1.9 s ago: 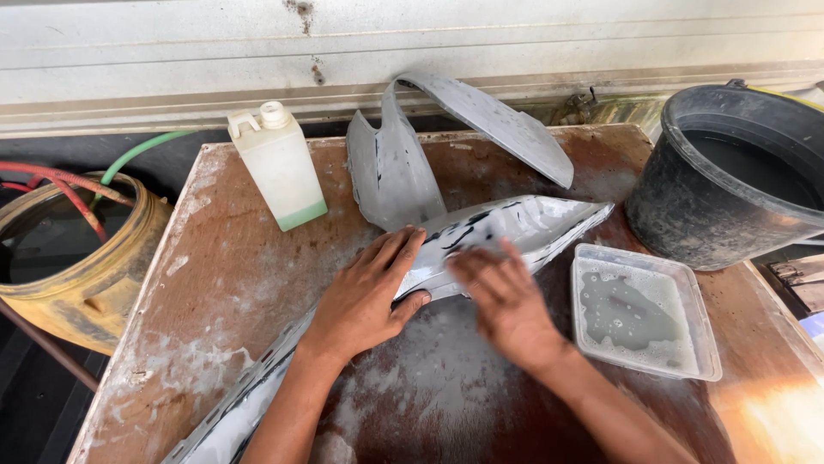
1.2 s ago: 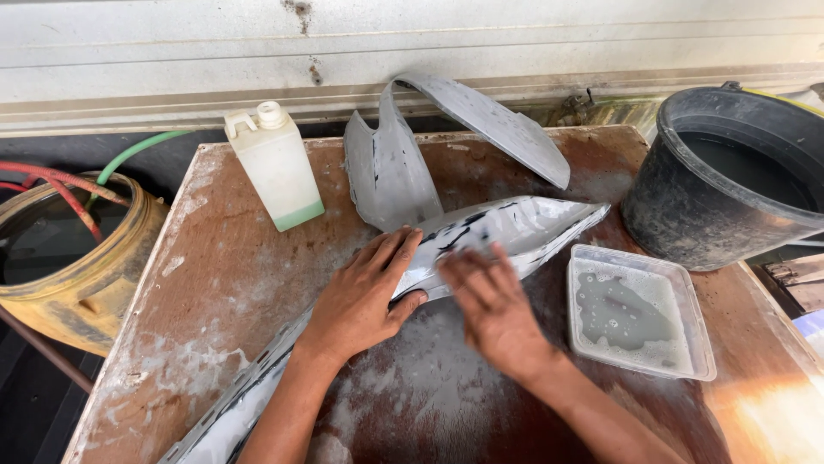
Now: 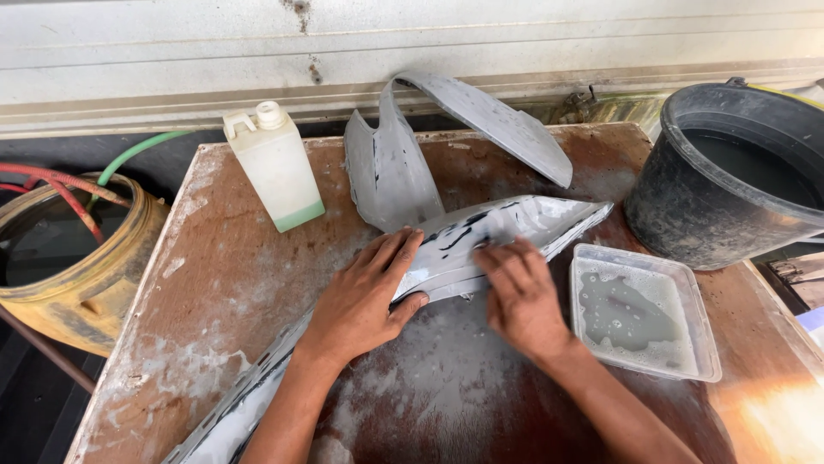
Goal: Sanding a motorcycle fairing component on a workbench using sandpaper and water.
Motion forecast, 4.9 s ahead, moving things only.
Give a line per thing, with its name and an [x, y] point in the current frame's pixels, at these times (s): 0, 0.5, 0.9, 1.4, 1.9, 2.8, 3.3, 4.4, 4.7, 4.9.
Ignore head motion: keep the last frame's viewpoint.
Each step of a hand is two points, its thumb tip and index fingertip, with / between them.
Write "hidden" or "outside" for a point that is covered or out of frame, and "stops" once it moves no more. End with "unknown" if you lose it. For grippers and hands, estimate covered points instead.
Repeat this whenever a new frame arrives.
small folded piece of sandpaper: [483, 250] [483, 250] [483, 250] [463, 260] [453, 263] [431, 269] [434, 269] [471, 257] [435, 267] [483, 248]
right hand: [498, 279]/[471, 253] [499, 282]/[471, 255] [507, 278]/[472, 255] [493, 283]/[451, 263] [486, 287]/[445, 268] [468, 294]/[426, 275] [469, 285]/[428, 271] [499, 279]/[461, 261] [470, 290]/[428, 275] [511, 275]/[477, 256]

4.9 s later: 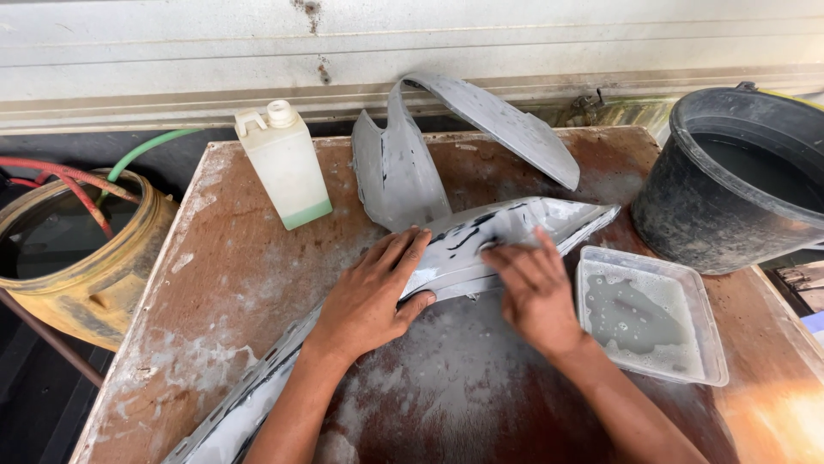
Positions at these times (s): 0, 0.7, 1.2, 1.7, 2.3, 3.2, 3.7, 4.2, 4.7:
small folded piece of sandpaper: [489, 249] [448, 266] [482, 250] [490, 247] [450, 262] [460, 260] [477, 249] [460, 260] [470, 256]
right hand: [517, 276]/[483, 256] [483, 291]/[442, 275] [506, 273]/[474, 256] [514, 269]/[483, 250] [485, 286]/[447, 271] [491, 275]/[456, 265] [501, 274]/[470, 253] [489, 285]/[455, 269] [497, 280]/[458, 260]

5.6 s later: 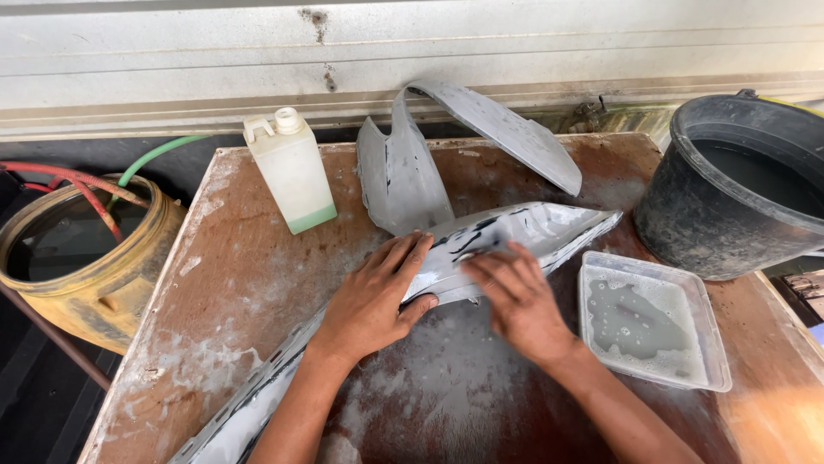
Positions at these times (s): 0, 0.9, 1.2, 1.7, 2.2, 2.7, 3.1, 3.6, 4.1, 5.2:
small folded piece of sandpaper: [469, 260] [483, 249] [464, 262] [478, 250] [475, 251] [473, 253] [482, 244] [450, 269] [480, 241] [485, 238]
right hand: [497, 284]/[460, 264] [512, 274]/[479, 253] [496, 288]/[452, 263] [506, 277]/[473, 253] [496, 279]/[463, 254] [502, 279]/[469, 256] [511, 275]/[479, 246] [447, 326]/[442, 274] [475, 285]/[474, 243] [470, 291]/[480, 238]

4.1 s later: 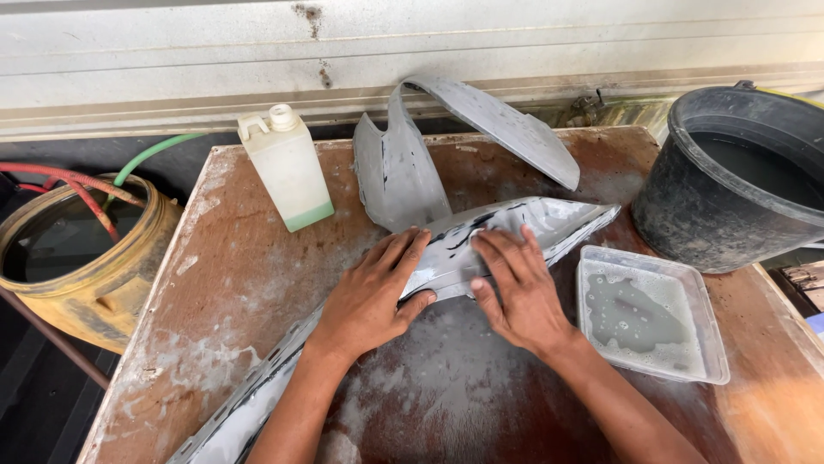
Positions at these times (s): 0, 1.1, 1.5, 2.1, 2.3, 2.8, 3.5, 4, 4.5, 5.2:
small folded piece of sandpaper: [478, 237] [483, 234] [482, 238] [470, 255] [489, 248] [471, 257] [501, 253] [505, 245] stops
left hand: [427, 294]/[427, 232] [429, 294]/[427, 233] [428, 296]/[428, 233] [432, 308]/[429, 233] [432, 307]/[428, 230] [420, 304]/[419, 233] [428, 306]/[423, 226] [442, 284]/[423, 231] [450, 273]/[426, 225] [435, 253]/[427, 222]
right hand: [473, 281]/[472, 239] [468, 287]/[478, 234] [461, 295]/[472, 240] [468, 305]/[459, 258] [480, 294]/[474, 255] [480, 303]/[461, 265] [504, 300]/[489, 257] [498, 295]/[496, 251] [497, 295]/[492, 252] [486, 296]/[494, 251]

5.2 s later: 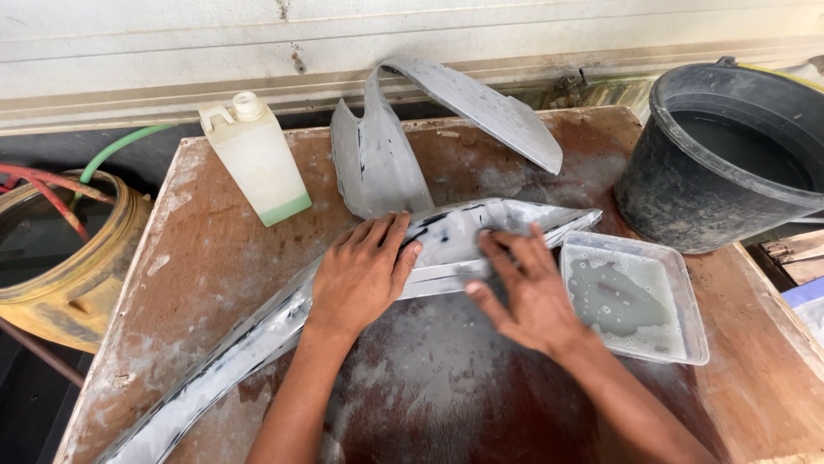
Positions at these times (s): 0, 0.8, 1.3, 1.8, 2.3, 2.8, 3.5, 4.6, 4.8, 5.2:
long grey fairing panel: [418, 262] [418, 264] [420, 263] [420, 264] [418, 265] [414, 271] [393, 274] [383, 267] stops
small folded piece of sandpaper: [487, 236] [476, 240] [477, 242] [466, 250] [444, 249] [431, 249] [431, 259] [485, 240] [483, 239] [462, 245]
left hand: [412, 244]/[404, 213] [412, 244]/[404, 213] [413, 243]/[406, 212] [413, 244]/[405, 214] [413, 245]/[405, 214] [412, 244]/[407, 212] [383, 250]/[378, 234] [402, 312]/[381, 230] [398, 305]/[382, 226] [405, 308]/[368, 230]
right hand: [465, 286]/[473, 240] [458, 290]/[461, 246] [463, 291]/[465, 249] [453, 297]/[452, 251] [435, 303]/[436, 254] [419, 313]/[421, 258] [424, 313]/[422, 264] [485, 281]/[479, 247] [482, 279]/[477, 247] [467, 292]/[450, 250]

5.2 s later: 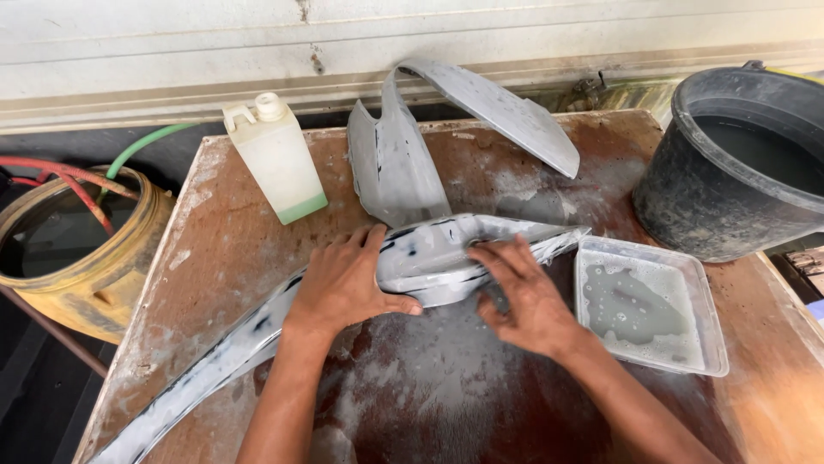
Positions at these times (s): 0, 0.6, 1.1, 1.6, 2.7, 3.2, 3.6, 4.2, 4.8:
long grey fairing panel: [390, 266] [388, 264] [403, 259] [407, 264] [408, 275] [404, 272] [406, 274] [404, 270] [404, 267]
small folded piece of sandpaper: [475, 247] [483, 246] [490, 247] [484, 257] [447, 279] [451, 280] [447, 286] [468, 280] [478, 275]
left hand: [417, 309]/[381, 231] [410, 308]/[384, 225] [419, 298]/[400, 220] [416, 296]/[417, 214] [426, 305]/[435, 220] [429, 272]/[424, 224] [435, 272]/[425, 219] stops
right hand: [478, 294]/[462, 253] [483, 299]/[475, 253] [480, 284]/[482, 249] [476, 296]/[473, 259] [478, 311]/[438, 285] [480, 316]/[442, 288] [468, 331]/[440, 293] [486, 314]/[458, 283] [490, 311]/[468, 280]

